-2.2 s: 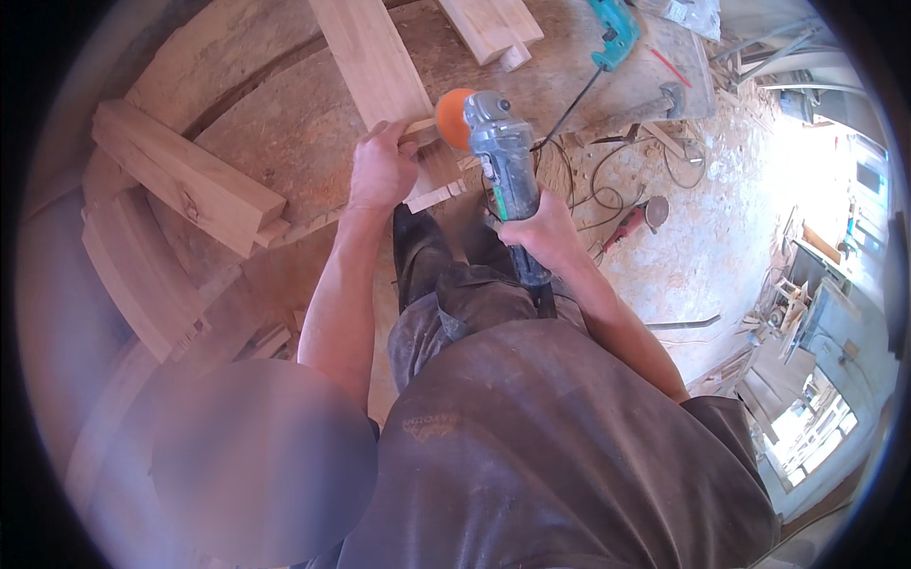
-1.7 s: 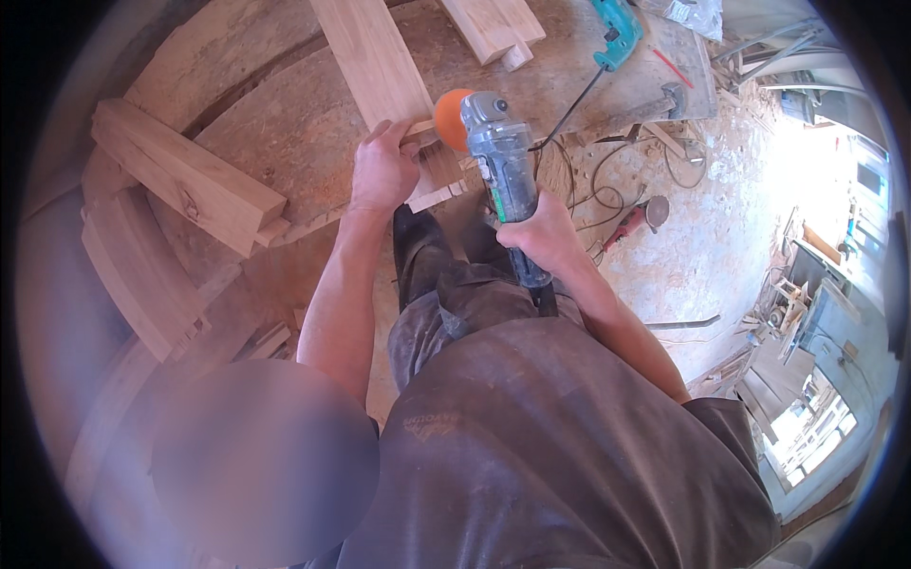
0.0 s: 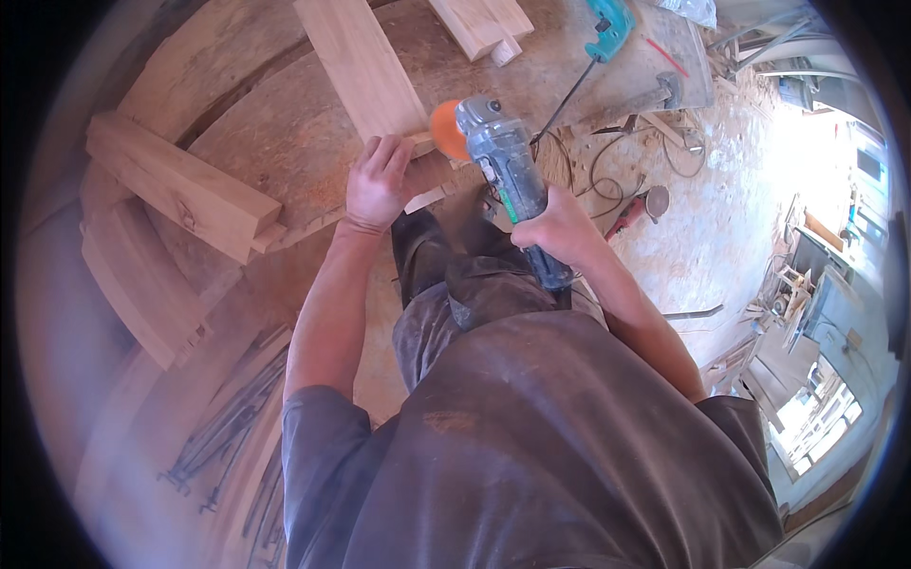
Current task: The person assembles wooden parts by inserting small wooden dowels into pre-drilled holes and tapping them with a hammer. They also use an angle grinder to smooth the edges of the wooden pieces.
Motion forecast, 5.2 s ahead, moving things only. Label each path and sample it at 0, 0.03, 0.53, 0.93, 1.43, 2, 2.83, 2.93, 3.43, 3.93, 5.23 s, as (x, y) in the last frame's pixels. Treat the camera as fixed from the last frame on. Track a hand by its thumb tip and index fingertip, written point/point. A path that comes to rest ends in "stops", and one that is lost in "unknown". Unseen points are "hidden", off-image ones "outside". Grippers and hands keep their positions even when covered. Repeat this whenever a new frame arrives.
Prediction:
grey angle grinder with orange disc: (514, 182) (513, 182) (522, 182) (534, 181) (370, 175) (313, 172) (265, 136) (259, 141) (275, 108) stops
small tapered wooden dowel: (417, 142) (416, 142) (418, 141) (396, 132) (399, 127) (399, 127) (535, 107) (586, 101) (622, 6) outside outside
left hand: (398, 166)/(410, 145) (398, 167)/(410, 145) (393, 168)/(407, 146) (385, 152)/(377, 131) (348, 161)/(393, 158) (290, 163)/(325, 155) (286, 137)/(253, 141) (281, 145)/(248, 149) (617, 14)/(606, 27) outside outside
right hand: (519, 232)/(525, 212) (519, 233)/(525, 212) (527, 229)/(535, 214) (525, 222)/(530, 211) (375, 238)/(374, 216) (313, 215)/(334, 172) (537, 134)/(544, 118) (584, 123)/(590, 108) (634, 26)/(632, 20) (668, 0)/outside outside

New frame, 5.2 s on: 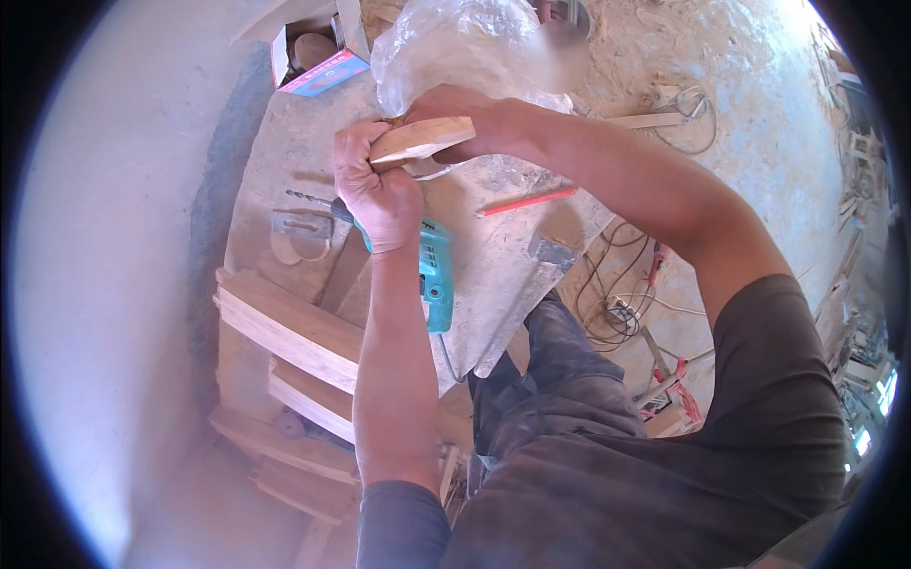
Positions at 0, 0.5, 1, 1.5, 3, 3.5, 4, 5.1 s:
small tapered wooden dowel: (421, 139) (397, 115) (311, 120) (339, 211) (337, 394) (347, 368) (359, 317) (361, 306)
glue-covered brush: hidden (456, 115) (464, 110) (441, 153) (400, 345) (404, 301) (398, 302) (393, 297)
left hand: (386, 154)/(392, 129) (363, 145)/(367, 108) (305, 144)/(295, 117) (318, 242)/(307, 216) (333, 420)/(328, 433) (346, 401)/(325, 398) (347, 361)/(357, 348) (344, 355)/(360, 358)
right hand: (426, 149)/(414, 149) (471, 104)/(474, 108) (515, 107)/(501, 109) (515, 146)/(499, 138) (431, 311)/(424, 303) (439, 251)/(436, 262) (462, 289)/(445, 278) (461, 286)/(435, 281)

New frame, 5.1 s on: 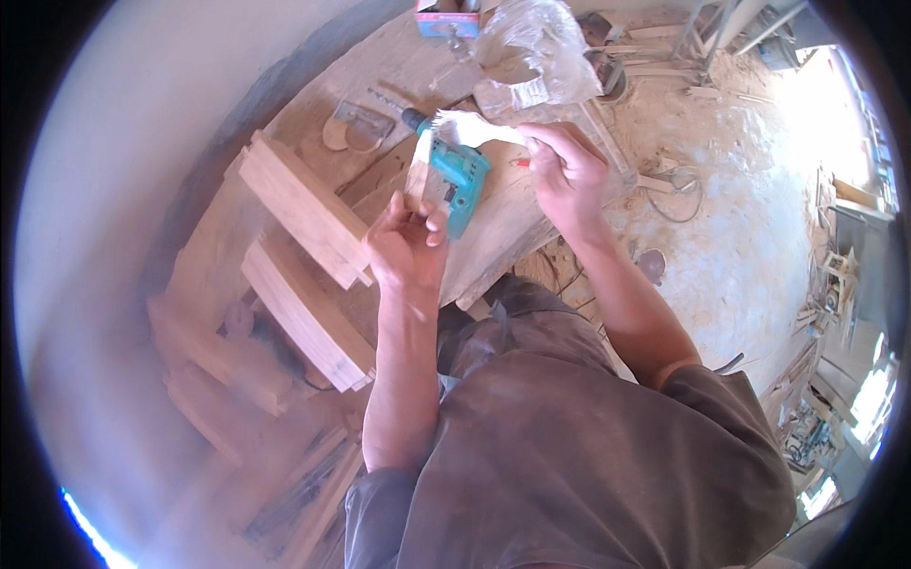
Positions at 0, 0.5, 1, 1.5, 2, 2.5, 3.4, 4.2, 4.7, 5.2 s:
small tapered wooden dowel: (419, 168) (388, 205) (374, 290) (386, 401) (371, 393) (367, 390) (370, 391) (370, 391) (372, 382) (367, 375)
glue-covered brush: (485, 132) (527, 73) hidden hidden hidden hidden hidden hidden hidden hidden
hatchet-style hammer with wooden handle: (515, 253) (515, 253) (515, 253) hidden hidden hidden hidden hidden (382, 482) (383, 481)
left hand: (388, 195)/(406, 198) (379, 238)/(390, 221) (377, 304)/(392, 288) (326, 323)/(314, 298) (330, 311)/(323, 289) (328, 308)/(321, 287) (346, 322)/(345, 307) (348, 337)/(346, 334) (351, 323)/(347, 314) (344, 314)/(339, 307)
right hand: (535, 140)/(523, 127) (525, 69)/(537, 53) (389, 298)/(381, 290) (396, 402)/(398, 397) (374, 390)/(375, 384) (365, 383)/(368, 376) (424, 373)/(423, 372) (524, 267)/(518, 268) (412, 440)/(412, 442) (410, 443)/(408, 444)

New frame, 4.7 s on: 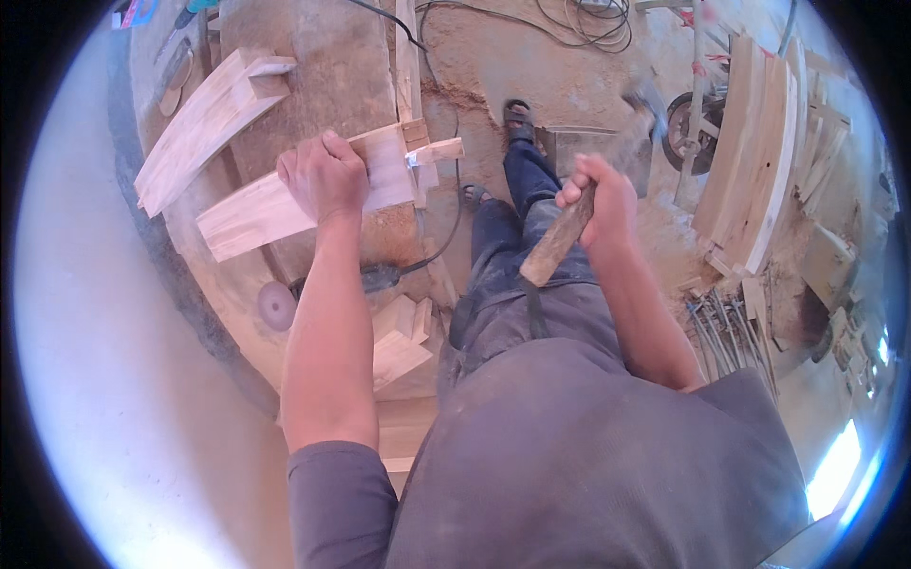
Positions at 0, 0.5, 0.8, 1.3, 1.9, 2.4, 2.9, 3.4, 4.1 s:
small tapered wooden dowel: (436, 152) (423, 155) (411, 150) (388, 136) (362, 138) (229, 127) (98, 322) (106, 264) (107, 200)
curved wooden rail with tenon: (313, 191) (304, 199) (301, 194) (292, 200) (263, 220) (193, 246) (112, 330) (118, 320) (111, 302)
hatchet-style hammer with wooden handle: (587, 202) (593, 220) (488, 226) (484, 193) (576, 184) (617, 162) (543, 18) hidden hidden
left hand: (331, 134)/(333, 143) (319, 140)/(321, 151) (314, 138)/(317, 147) (287, 148)/(296, 161) (322, 155)/(289, 139) (272, 192)/(196, 147) (191, 226)/(123, 318) (227, 174)/(134, 295) (236, 131)/(141, 264)
right hand: (576, 160)/(580, 165) (588, 182)/(588, 189) (456, 262)/(462, 256) (466, 228)/(482, 219) (562, 196)/(569, 199) (601, 158)/(606, 168) (529, 91)/(551, 96) unknown

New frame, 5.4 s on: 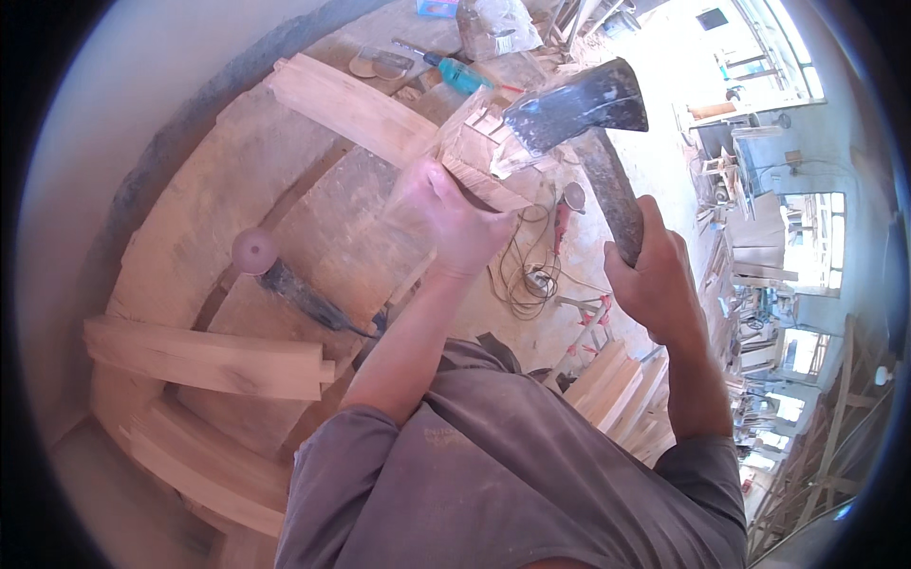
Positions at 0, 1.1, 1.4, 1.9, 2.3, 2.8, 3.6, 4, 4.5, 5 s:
small tapered wooden dowel: (508, 152) (517, 149) (515, 151) (523, 155) (524, 160) (520, 165) (521, 164) (517, 164) (514, 173) (490, 165)
curved wooden rail with tenon: (477, 164) (483, 152) (482, 153) (489, 156) (492, 161) (490, 162) (489, 166) (486, 164) (485, 170) (462, 177)
hatchet-style hammer with wooden handle: (604, 174) (652, 194) (708, 179) (737, 203) (687, 202) (630, 204) (663, 206) (681, 196) (612, 208) (592, 197)
left hand: (515, 197)/(434, 151) (504, 195)/(440, 102) (501, 196)/(444, 104) (507, 198)/(442, 106) (507, 201)/(445, 113) (507, 205)/(446, 117) (505, 207)/(450, 122) (501, 206)/(449, 120) (508, 215)/(448, 121) (492, 212)/(427, 119)
right hand: (613, 244)/(628, 213) (627, 271)/(641, 241) (670, 248)/(683, 227) (651, 259)/(673, 237) (648, 268)/(666, 245) (639, 273)/(655, 246) (646, 281)/(665, 250) (662, 263)/(679, 239) (638, 272)/(648, 239) (616, 276)/(626, 238)

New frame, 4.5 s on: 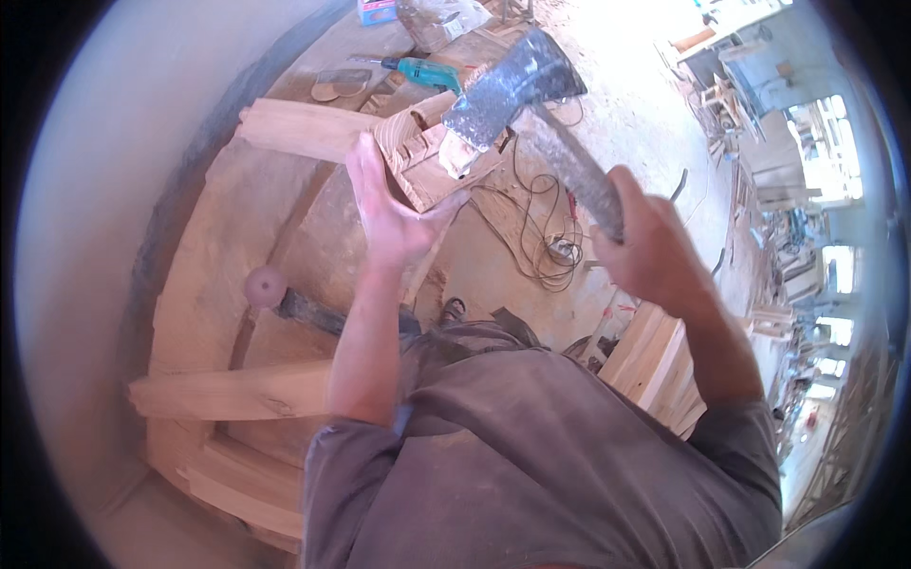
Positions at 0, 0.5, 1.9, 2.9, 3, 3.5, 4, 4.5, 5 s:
small tapered wooden dowel: (458, 154) (438, 153) (426, 202) (487, 210) (477, 207) (466, 177) (453, 163) (435, 157) (413, 155)
curved wooden rail with tenon: (428, 159) (414, 172) (406, 213) (447, 215) (446, 209) (439, 185) (431, 174) (415, 172) (398, 173)
hatchet-style hammer with wooden handle: (567, 159) (541, 155) (530, 194) (575, 220) (649, 186) (612, 174) (590, 164) (547, 154) (507, 152)
left hand: (469, 196)/(376, 126) (456, 197)/(361, 130) (450, 232)/(362, 156) (474, 240)/(423, 176) (473, 233)/(427, 170) (475, 219)/(402, 146) (461, 206)/(404, 141) (447, 195)/(389, 130) (440, 195)/(385, 130)
right hand: (614, 221)/(617, 182) (592, 230)/(593, 188) (590, 244)/(589, 221) (612, 277)/(619, 253) (639, 258)/(652, 238) (610, 258)/(620, 230) (610, 235)/(612, 206) (583, 228)/(585, 186) (577, 204)/(573, 172)

